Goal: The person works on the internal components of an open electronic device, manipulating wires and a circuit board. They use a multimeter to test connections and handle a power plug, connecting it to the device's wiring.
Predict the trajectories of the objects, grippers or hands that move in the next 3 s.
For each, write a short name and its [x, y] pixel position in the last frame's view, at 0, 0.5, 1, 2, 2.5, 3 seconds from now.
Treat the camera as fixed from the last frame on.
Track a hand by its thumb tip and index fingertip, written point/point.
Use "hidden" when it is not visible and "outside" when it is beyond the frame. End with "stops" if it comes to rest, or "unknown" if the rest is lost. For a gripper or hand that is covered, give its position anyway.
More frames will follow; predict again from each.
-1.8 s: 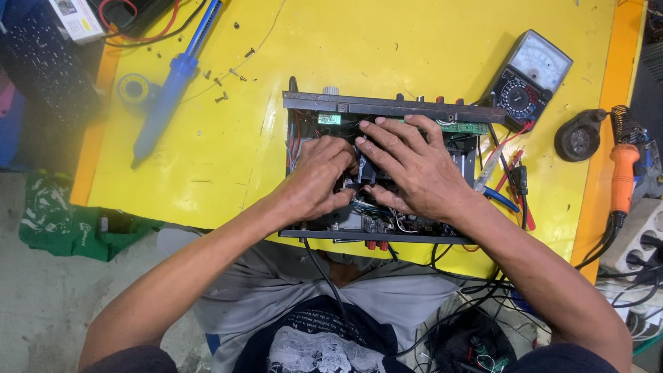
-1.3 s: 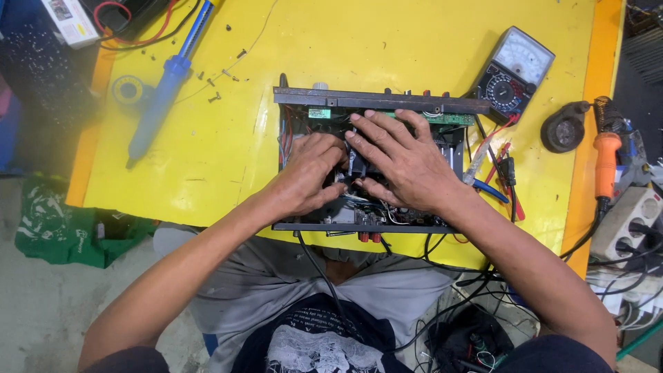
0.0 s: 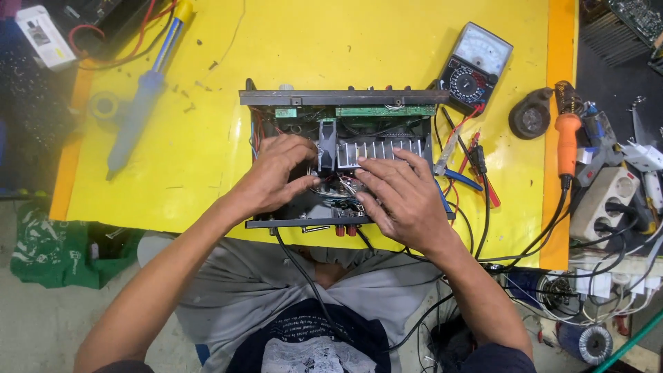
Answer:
black power plug with cord: [478, 159] [478, 159] [478, 159] [478, 159] [487, 157] outside
left hand: [317, 181]/[316, 164] [312, 169]/[319, 140] [312, 173]/[326, 147] [364, 359]/[346, 341] [351, 343]/[352, 299] [276, 123]/[278, 91]
right hand: [354, 197]/[353, 176] [468, 193]/[457, 182] [440, 219]/[453, 202] [408, 317]/[397, 295] [487, 170]/[495, 175] outside

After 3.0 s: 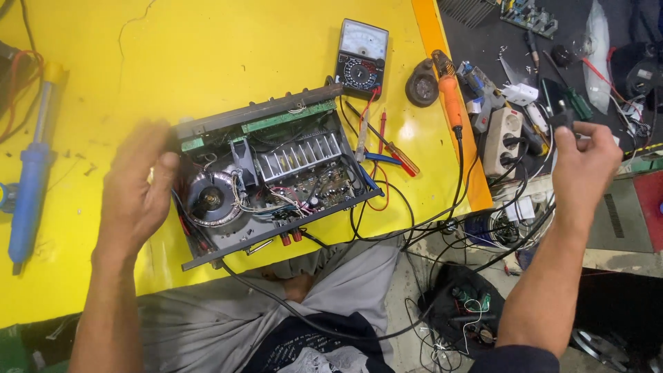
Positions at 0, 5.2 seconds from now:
left hand: [170, 159]/[167, 127] [197, 199]/[219, 161]

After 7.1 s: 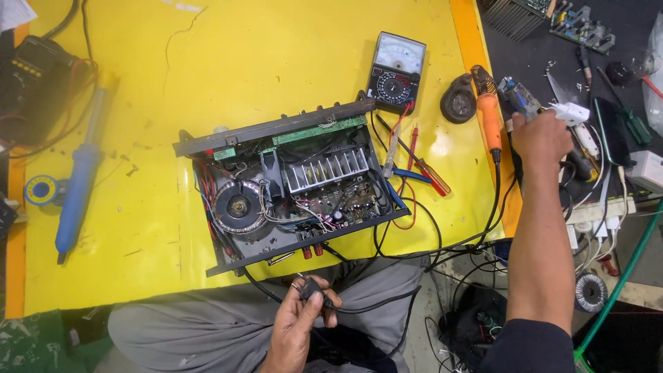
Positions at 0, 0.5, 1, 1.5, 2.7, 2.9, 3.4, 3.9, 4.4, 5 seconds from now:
black power plug with cord: [309, 289] [315, 297] [309, 294] [255, 293] [212, 305] [212, 304] stops
gray and blue glue gun: [520, 99] [541, 93] [625, 97] [533, 236] [307, 214] [307, 215] [304, 216] [302, 219] stops
left hand: [318, 292]/[327, 286] [324, 300]/[332, 294] [322, 298]/[329, 290] [294, 297]/[304, 285] [285, 307]/[297, 296] stops
right hand: [519, 114]/[545, 124] [543, 106]/[573, 109] [619, 124]/[628, 124] [515, 268]/[520, 242] [303, 238]/[301, 210] [301, 237]/[299, 209] [298, 238]/[296, 213] [297, 239]/[293, 214] [303, 241]/[294, 213] [301, 237]/[291, 213]

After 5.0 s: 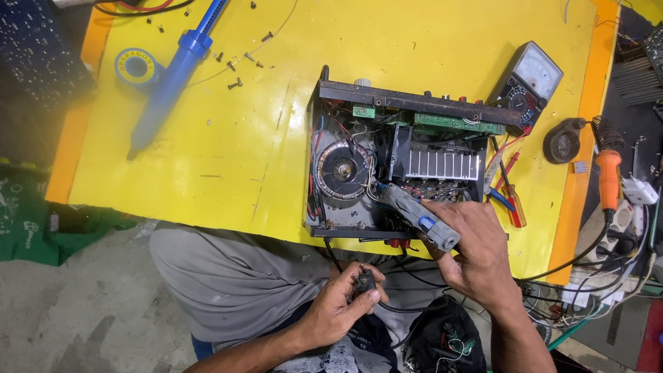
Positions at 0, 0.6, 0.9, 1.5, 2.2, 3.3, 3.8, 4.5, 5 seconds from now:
black power plug with cord: [364, 282] [363, 279] [361, 279] [367, 250] stops
gray and blue glue gun: [422, 217] [421, 216] [423, 217] [423, 215] [437, 228] [437, 232] stops
left hand: [378, 292]/[382, 282] [377, 290]/[381, 281] [376, 291]/[381, 282] [365, 293]/[342, 287] [418, 217]/[430, 216] [420, 222]/[422, 222] stops
right hand: [428, 234]/[426, 207] [426, 235]/[427, 204] [427, 237]/[429, 206] [423, 234]/[427, 206] [423, 232]/[428, 209] [420, 232]/[424, 217] [415, 233]/[422, 218] stops

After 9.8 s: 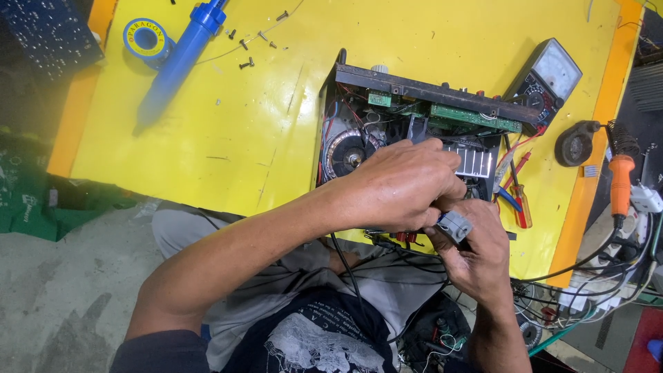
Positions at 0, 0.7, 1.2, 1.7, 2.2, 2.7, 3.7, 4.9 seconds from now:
gray and blue glue gun: [453, 224] [461, 216] [464, 212] [461, 215] [456, 221] [456, 227] [478, 260] [512, 199]
left hand: [432, 213]/[432, 214] [438, 209]/[438, 210] [438, 204]/[438, 205] [438, 206]/[441, 206] [436, 210]/[438, 210] [436, 215]/[437, 219] [469, 231]/[469, 236] [369, 179]/[377, 159]
right hand: [429, 226]/[435, 212] [433, 225]/[439, 209] [436, 224]/[439, 207] [435, 225]/[440, 209] [433, 227]/[438, 211] [432, 227]/[439, 211] [451, 238]/[466, 230] [521, 219]/[499, 192]

